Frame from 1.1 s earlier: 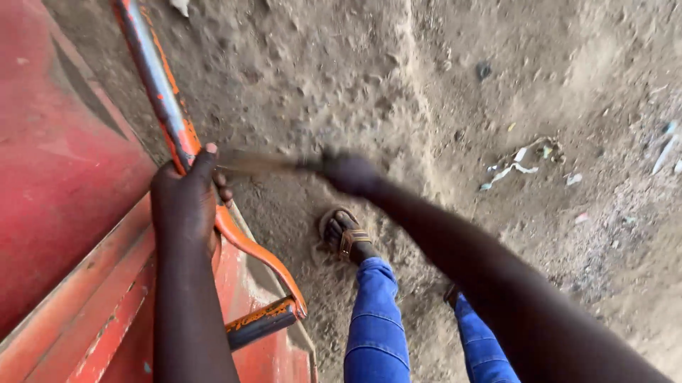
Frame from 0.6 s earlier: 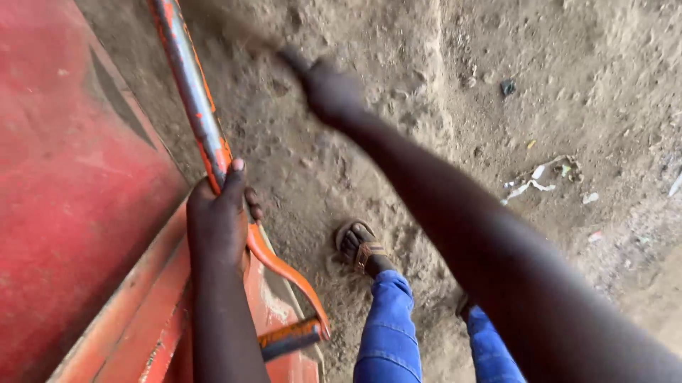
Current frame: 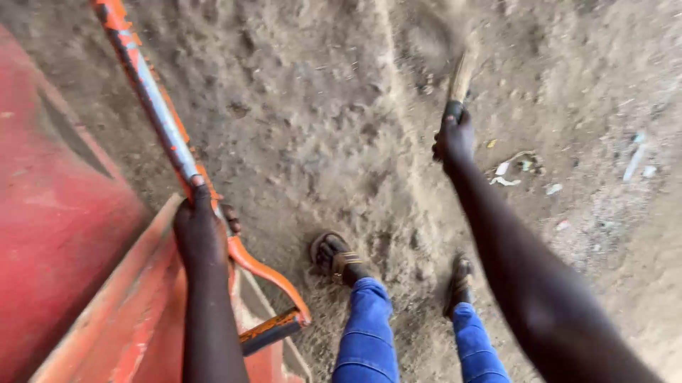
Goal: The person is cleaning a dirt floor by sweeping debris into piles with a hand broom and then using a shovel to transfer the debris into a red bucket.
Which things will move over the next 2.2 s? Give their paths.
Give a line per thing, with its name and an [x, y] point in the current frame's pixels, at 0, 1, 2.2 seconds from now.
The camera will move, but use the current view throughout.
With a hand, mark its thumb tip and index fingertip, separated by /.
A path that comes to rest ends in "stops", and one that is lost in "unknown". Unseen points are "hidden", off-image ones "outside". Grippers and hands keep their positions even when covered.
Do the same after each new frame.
orange shovel: [155, 106] [241, 58] outside
straw hand broom: [460, 85] [477, 106] outside
left hand: [201, 176]/[222, 197] [321, 184]/[311, 199] [402, 28]/[397, 49]
right hand: [450, 108]/[450, 107] [455, 116]/[471, 100] [536, 9]/[529, 3]

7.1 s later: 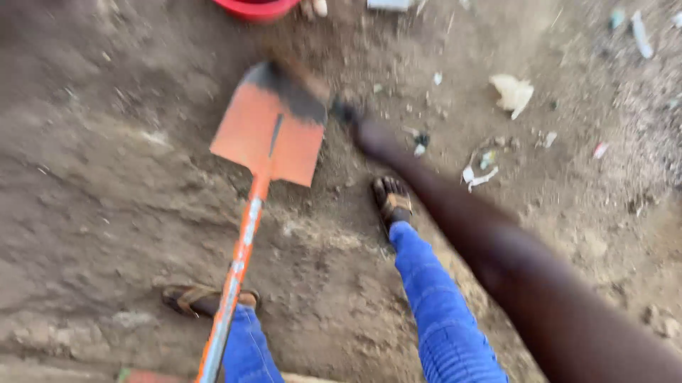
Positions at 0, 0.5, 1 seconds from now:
straw hand broom: [320, 94] [468, 2] [499, 130]
right hand: [349, 122]/[349, 116] [477, 47]/[474, 46] [504, 181]/[498, 168]

